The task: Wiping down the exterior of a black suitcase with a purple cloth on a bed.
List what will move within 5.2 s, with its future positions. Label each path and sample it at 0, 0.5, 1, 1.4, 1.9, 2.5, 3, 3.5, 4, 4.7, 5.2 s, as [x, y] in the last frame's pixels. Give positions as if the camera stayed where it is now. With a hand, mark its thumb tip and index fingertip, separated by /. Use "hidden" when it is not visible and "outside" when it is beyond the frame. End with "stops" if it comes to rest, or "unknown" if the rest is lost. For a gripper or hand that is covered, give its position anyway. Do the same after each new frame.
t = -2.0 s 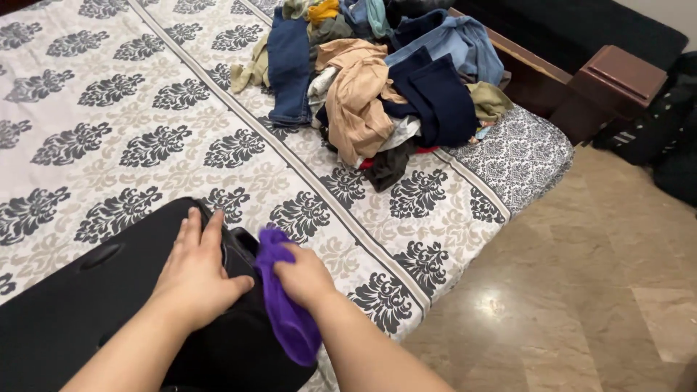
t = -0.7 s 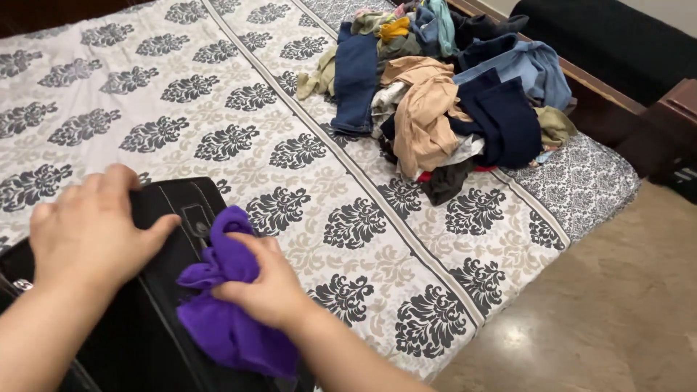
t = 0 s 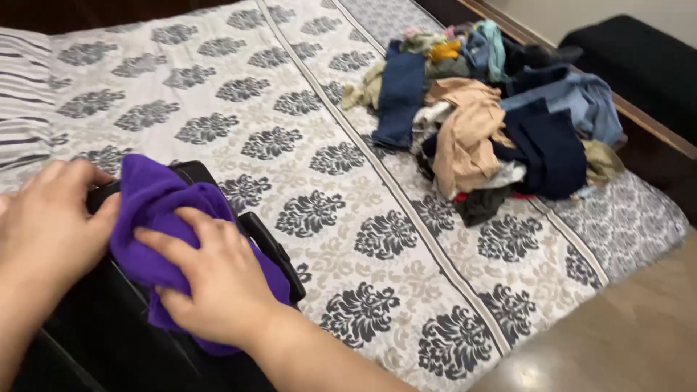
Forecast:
black suitcase: [125, 310] outside outside outside outside outside outside outside outside [17, 316] [122, 300]
purple cloth: [185, 240] outside outside outside outside outside outside outside outside outside [260, 325]
left hand: [122, 199]/[99, 188] outside outside outside outside outside outside outside outside outside [211, 368]/[203, 315]
right hand: [164, 290]/[142, 233] outside outside outside outside outside outside outside outside outside [244, 324]/[252, 296]

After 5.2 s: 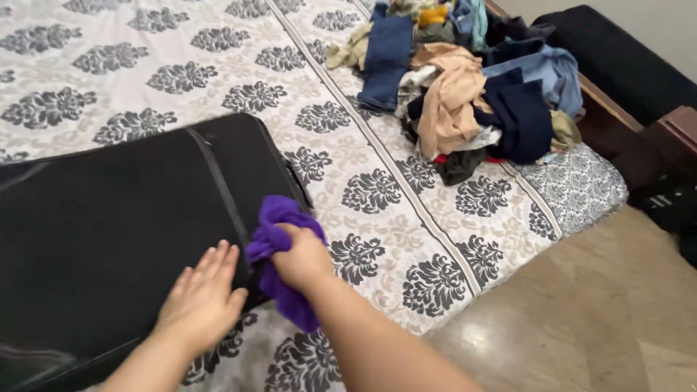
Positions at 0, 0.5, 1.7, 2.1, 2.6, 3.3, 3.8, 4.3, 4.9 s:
black suitcase: [125, 240] [141, 236] stops
purple cloth: [285, 250] [251, 261] [142, 358] [155, 362] [182, 365] [229, 320] [197, 334] [153, 348] [80, 264]
left hand: [243, 287]/[229, 242] [207, 323]/[191, 274] outside/[84, 320] outside/[102, 386] outside/[124, 359] [118, 386]/[119, 325] [110, 383]/[123, 320] outside/[109, 327] [55, 367]/outside
right hand: [273, 248]/[276, 226] [234, 292]/[218, 257] outside/[92, 391] [162, 369]/[141, 349] [152, 364]/[200, 353] [259, 286]/[238, 266] [211, 292]/[190, 281] [135, 331]/[148, 309] [32, 338]/[41, 266]

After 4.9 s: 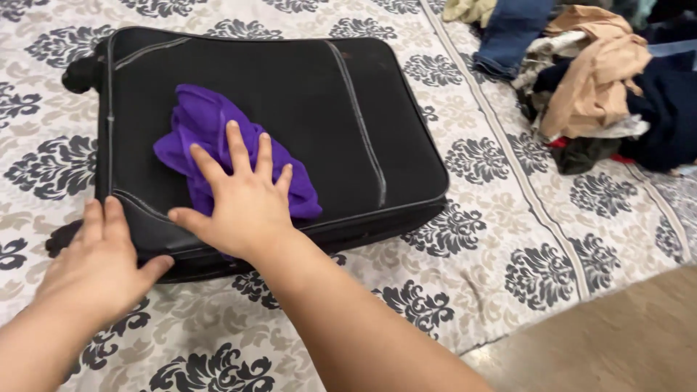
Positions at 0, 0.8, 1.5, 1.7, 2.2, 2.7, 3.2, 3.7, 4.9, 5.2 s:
black suitcase: [283, 136] [283, 136] [283, 136] [283, 136] [290, 113] [273, 116] [277, 151] stops
purple cloth: [229, 152] [181, 156] [96, 133] [100, 147] [119, 91] [109, 130] [82, 196] [107, 149] [199, 133] [210, 135]
left hand: [168, 258]/[104, 198] [196, 244]/[117, 172] [197, 250]/[93, 215] [157, 259]/[75, 229] [180, 245]/[81, 245] [125, 199]/[64, 214] outside/[10, 256] [54, 152]/[15, 131] [160, 168]/[128, 131] [144, 176]/[114, 138]
right hand: [175, 219]/[192, 143] [192, 210]/[156, 166] [80, 193]/[63, 172] [57, 210]/[62, 182] [82, 137]/[83, 117] [75, 178]/[81, 172] [25, 217]/[21, 215] [107, 176]/[63, 149] [183, 190]/[163, 136] [210, 189]/[180, 139]

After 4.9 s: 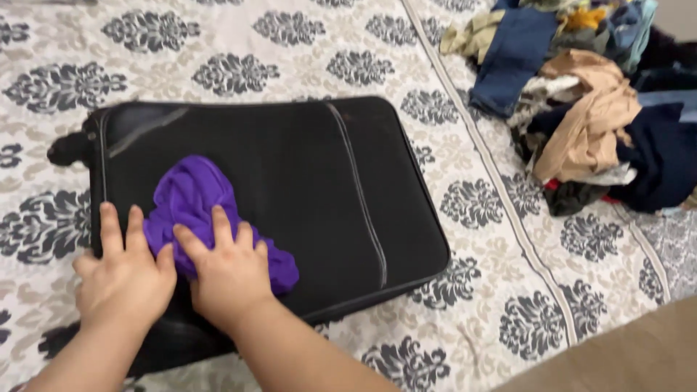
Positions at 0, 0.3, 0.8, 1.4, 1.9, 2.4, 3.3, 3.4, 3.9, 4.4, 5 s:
purple cloth: [212, 218] [222, 217] [235, 227] [241, 172] [311, 140] [375, 170] [352, 326] [344, 346] outside outside hidden
left hand: [170, 249]/[134, 210] [153, 257]/[120, 218] [164, 277]/[133, 232] [204, 207]/[176, 166] [290, 188]/[267, 148] [334, 202]/[312, 160] [293, 369]/[250, 303] outside/[214, 338] outside unknown
right hand: [198, 280]/[176, 227] [225, 275]/[193, 226] [240, 291]/[214, 239] [246, 217]/[210, 180] [307, 172]/[288, 135] [374, 197]/[361, 163] [360, 385]/[339, 312] outside/[328, 330] outside outside unknown

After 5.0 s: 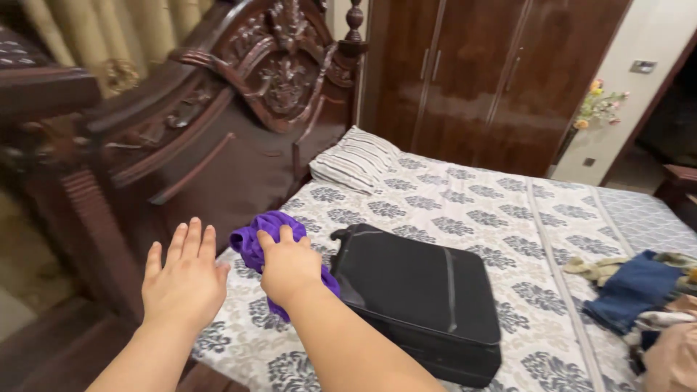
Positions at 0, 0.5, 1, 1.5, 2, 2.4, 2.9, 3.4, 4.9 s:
purple cloth: [274, 248] [79, 309] outside outside outside outside outside hidden hidden
left hand: [225, 266]/[206, 228] outside outside outside outside outside [100, 333]/[84, 288] [271, 282]/[258, 250] [398, 233]/[398, 209]
right hand: [269, 273]/[262, 234] [65, 346]/[67, 292] outside outside outside outside [114, 358]/[146, 304] [282, 302]/[297, 266] [401, 235]/[418, 219]

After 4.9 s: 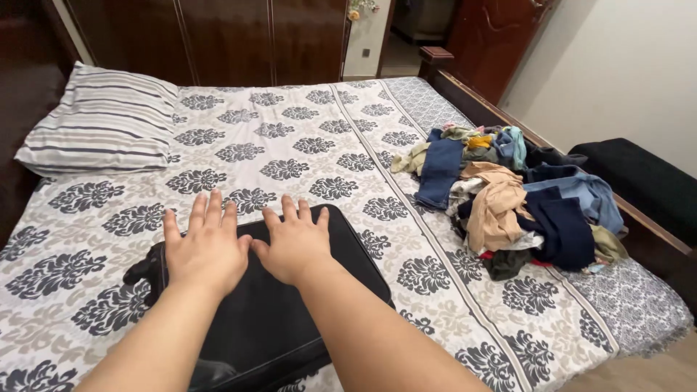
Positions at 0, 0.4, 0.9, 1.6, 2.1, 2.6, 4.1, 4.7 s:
black suitcase: [272, 299] [272, 299] [272, 299] [272, 299] [272, 299] [272, 299] [272, 299] [311, 246]
left hand: [246, 239]/[228, 203] [245, 205]/[227, 177] [217, 216]/[198, 196] [191, 231]/[169, 216] [182, 231]/[152, 214] [181, 229]/[162, 213] [335, 191]/[316, 181] [337, 195]/[319, 197]
right hand: [252, 245]/[265, 207] [254, 209]/[264, 180] [230, 210]/[236, 186] [194, 212]/[199, 202] [161, 207]/[181, 210] [171, 208]/[174, 209] [335, 179]/[343, 180] [374, 214]/[379, 214]

